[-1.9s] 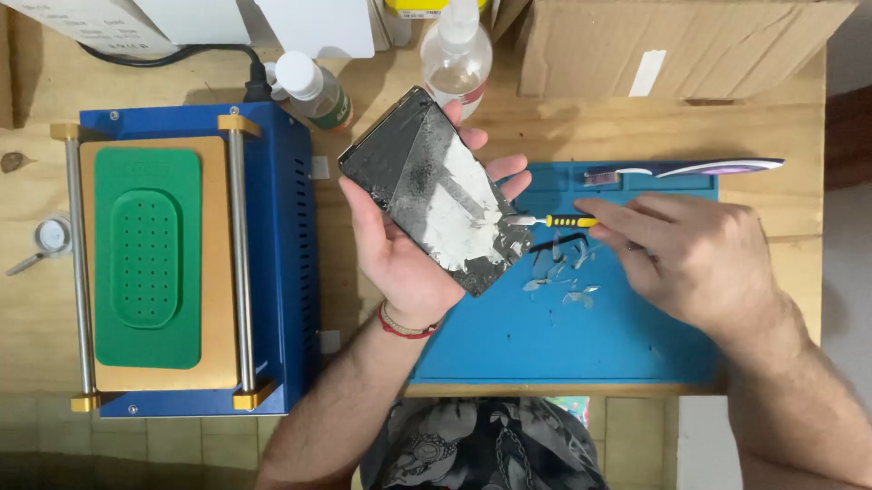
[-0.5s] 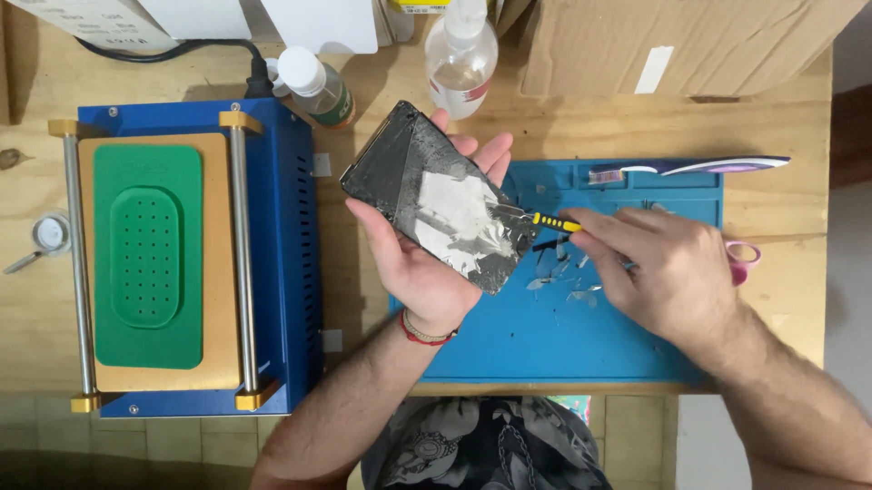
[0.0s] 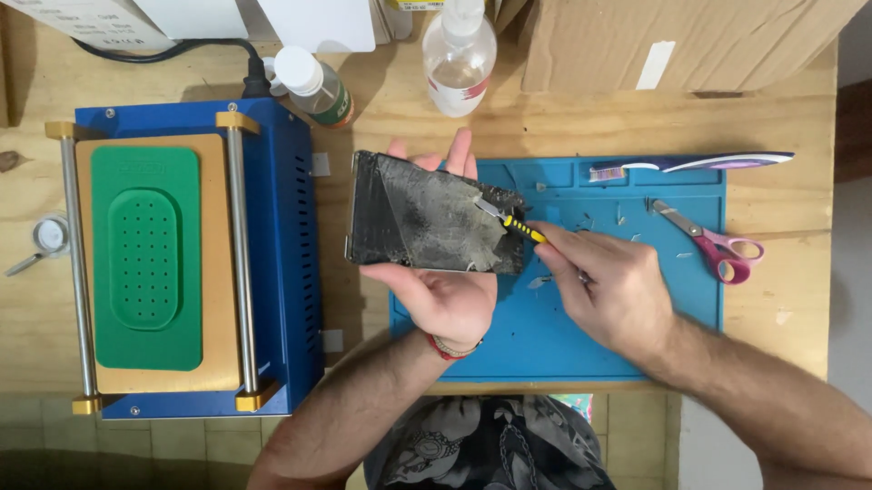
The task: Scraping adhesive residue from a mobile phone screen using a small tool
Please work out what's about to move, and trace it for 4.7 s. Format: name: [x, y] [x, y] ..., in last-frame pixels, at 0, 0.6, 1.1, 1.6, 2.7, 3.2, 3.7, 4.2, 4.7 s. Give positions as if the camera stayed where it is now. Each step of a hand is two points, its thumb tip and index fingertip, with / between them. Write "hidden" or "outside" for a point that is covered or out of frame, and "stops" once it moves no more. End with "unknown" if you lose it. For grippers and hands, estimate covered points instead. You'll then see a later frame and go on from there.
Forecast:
cracked mobile phone: [433, 215] [448, 223] [453, 225] [490, 233] [502, 218] [503, 218] [491, 208] [520, 229] [544, 244]
yellow and black pry tool: [540, 238] [543, 235] [544, 235] [570, 212] [585, 266] [599, 242] [631, 263] [612, 251] [591, 258]
left hand: [364, 267]/[397, 151] [386, 281]/[404, 161] [392, 289]/[409, 161] [434, 282]/[480, 167] [442, 202]/[529, 149] [440, 182]/[532, 149] [421, 176]/[520, 137] [465, 234]/[551, 177] [510, 281]/[562, 184]
right hand: [543, 250]/[533, 227] [545, 247]/[540, 233] [547, 248]/[546, 232] [579, 228]/[573, 233] [551, 239]/[551, 233] [590, 213]/[574, 224] [617, 249]/[582, 261] [558, 238]/[565, 230] [561, 250]/[576, 231]

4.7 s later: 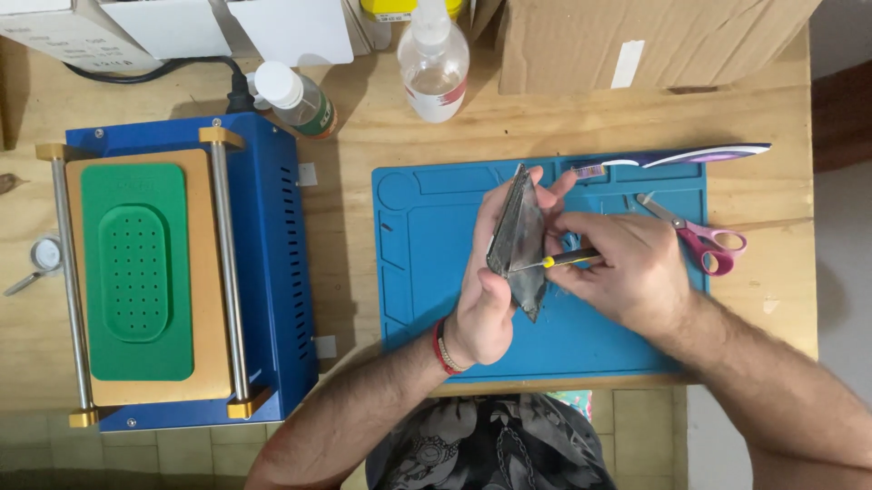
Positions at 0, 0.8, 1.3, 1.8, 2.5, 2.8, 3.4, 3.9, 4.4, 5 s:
cracked mobile phone: [519, 244] [513, 232] [520, 233] [522, 233] [485, 212] [503, 225] [482, 212] [454, 198] [452, 200] [458, 204]
yellow and black pry tool: [575, 256] [599, 251] [571, 257] [571, 257] [610, 241] [608, 235] [599, 224] [598, 229] [607, 232] [709, 103]
left hand: [485, 281]/[537, 184] [466, 256]/[527, 170] [480, 258]/[541, 173] [480, 250]/[544, 167] [417, 199]/[510, 143] [442, 210]/[545, 166] [419, 194]/[507, 145] [385, 179]/[485, 153] stops
right hand: [545, 249]/[559, 230] [553, 235]/[552, 227] [565, 237]/[564, 226] [566, 225]/[568, 227] [589, 240]/[565, 240] [554, 238]/[557, 223] [584, 224]/[573, 212] [573, 240]/[574, 224] [608, 227]/[588, 240] [688, 131]/[667, 126]

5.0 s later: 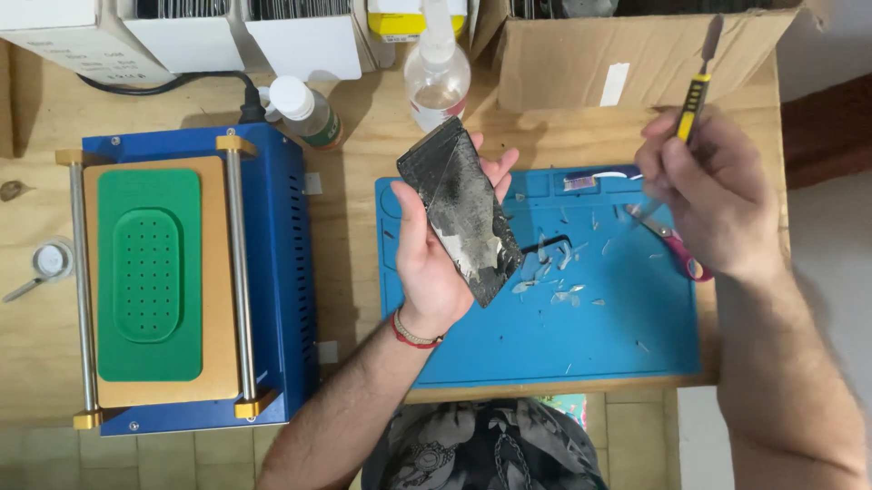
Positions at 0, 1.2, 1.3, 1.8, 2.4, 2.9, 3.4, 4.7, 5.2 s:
yellow and black pry tool: [688, 120] [598, 228] [589, 233] [575, 243] [573, 232] [569, 238] [568, 244] [576, 250] [567, 252]
metal scalpel: [654, 206] [617, 148] stops
left hand: [398, 187]/[486, 161] [385, 182]/[489, 137] [392, 184]/[494, 142] [368, 208]/[460, 144] [366, 206]/[447, 147] [378, 196]/[470, 144] [384, 194]/[481, 146] [404, 175]/[506, 146] [402, 177]/[502, 149]
right hand: [671, 146]/[651, 141] [590, 212]/[560, 226] [593, 223]/[547, 229] [548, 243]/[530, 235] [567, 227]/[532, 237] [561, 229]/[528, 243] [550, 239]/[539, 246] [564, 232]/[543, 250] [554, 243]/[532, 253]

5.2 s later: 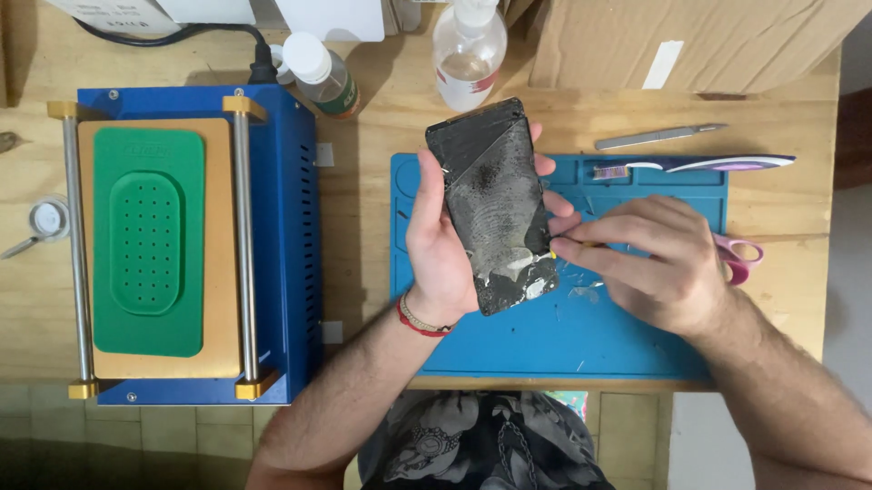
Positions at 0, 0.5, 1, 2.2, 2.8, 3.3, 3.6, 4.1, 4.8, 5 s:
cracked mobile phone: [492, 204] [497, 211] [499, 211] [499, 210] [507, 225] [499, 222] [519, 240] [531, 248] [536, 253] [537, 255]
yellow and black pry tool: [597, 248] [586, 250] [585, 253] [597, 245] [595, 253] [631, 226] [622, 287] [601, 320] [596, 349] [596, 346]
left hand: [423, 154]/[535, 130] [431, 156]/[544, 137] [433, 159]/[546, 137] [437, 152]/[534, 139] [443, 152]/[533, 160] [433, 152]/[519, 157] [460, 166]/[548, 177] [484, 174]/[570, 195] [495, 175]/[577, 207] [499, 175]/[579, 210]
right hand: [582, 237]/[558, 246] [578, 242]/[550, 256] [574, 246]/[549, 257] [555, 259]/[549, 248] [577, 241]/[552, 248] [604, 228]/[593, 220] [547, 300]/[554, 277] [538, 297]/[533, 274] [568, 297]/[544, 291] [573, 298]/[546, 290]

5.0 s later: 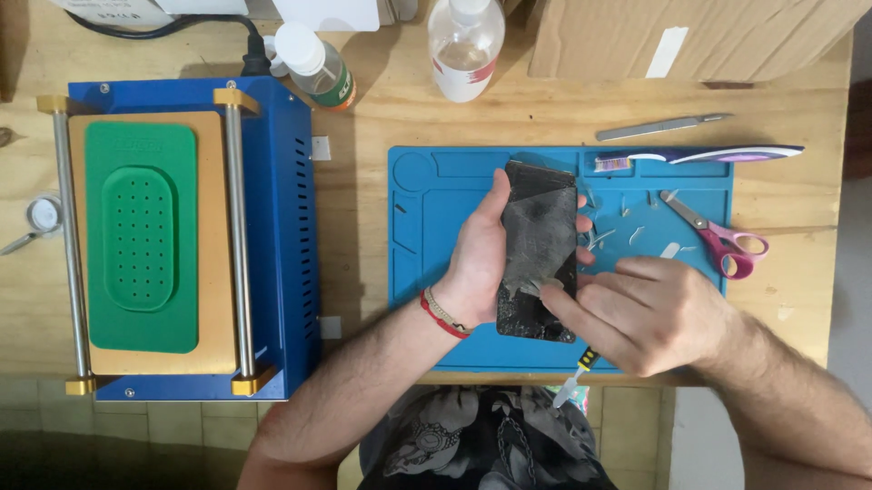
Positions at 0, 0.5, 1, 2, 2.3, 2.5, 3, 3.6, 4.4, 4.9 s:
cracked mobile phone: [538, 250] [544, 251] [544, 251] [494, 206] [494, 205] [495, 206] [498, 209] stops
yellow and black pry tool: [597, 343] [611, 343] [622, 315] [627, 258] [640, 241] [635, 247] [638, 247] [639, 239] [638, 242] [670, 240]
left hand: [499, 168]/[581, 204] [504, 170]/[586, 202] [504, 167]/[590, 202] [432, 141]/[532, 134] [434, 140]/[531, 136] [435, 141]/[533, 135] [438, 143]/[535, 138] [439, 142]/[538, 140] stops
right hand: [574, 295]/[547, 287] [559, 307]/[557, 285] [563, 291]/[565, 275] [660, 248]/[566, 234] [596, 228]/[587, 233] [656, 234]/[578, 232] [646, 238]/[585, 236] [627, 214]/[590, 222] [610, 224]/[586, 229] [589, 227]/[592, 219]

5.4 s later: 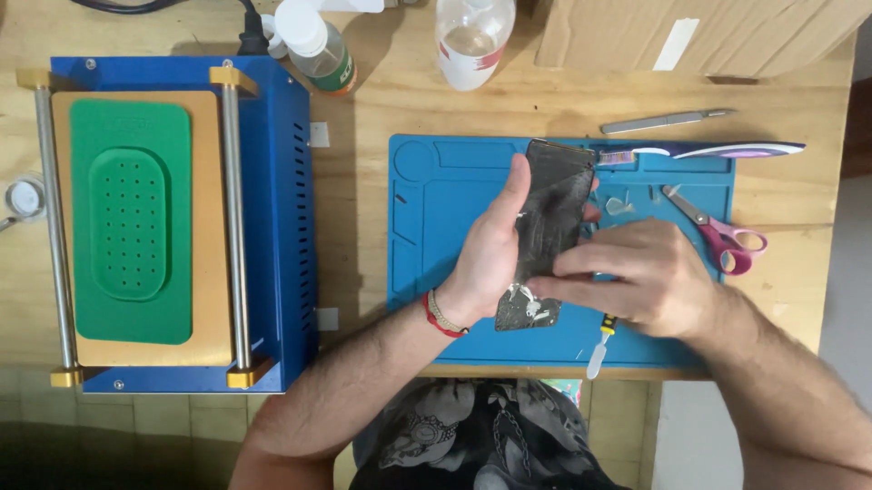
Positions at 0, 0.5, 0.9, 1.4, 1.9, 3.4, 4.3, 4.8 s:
cracked mobile phone: [548, 231] [555, 252] [552, 237] [501, 198] [507, 204] [511, 202] [456, 174] [475, 180]
yellow and black pry tool: [612, 314] [591, 348] [610, 313] [656, 241] [624, 248] [583, 305] [655, 237] [657, 219]
left hand: [514, 155]/[594, 188] [531, 161]/[618, 211] [514, 157]/[601, 190] [442, 131]/[544, 125] [447, 134]/[552, 135] [449, 167]/[547, 133] [364, 167]/[479, 86] [387, 153]/[506, 95]
right hand: [567, 282]/[536, 282] [560, 297]/[532, 292] [555, 277]/[551, 275] [601, 212]/[606, 216] [638, 244]/[603, 236] [541, 264]/[545, 257] [595, 215]/[593, 220] [648, 248]/[596, 182]

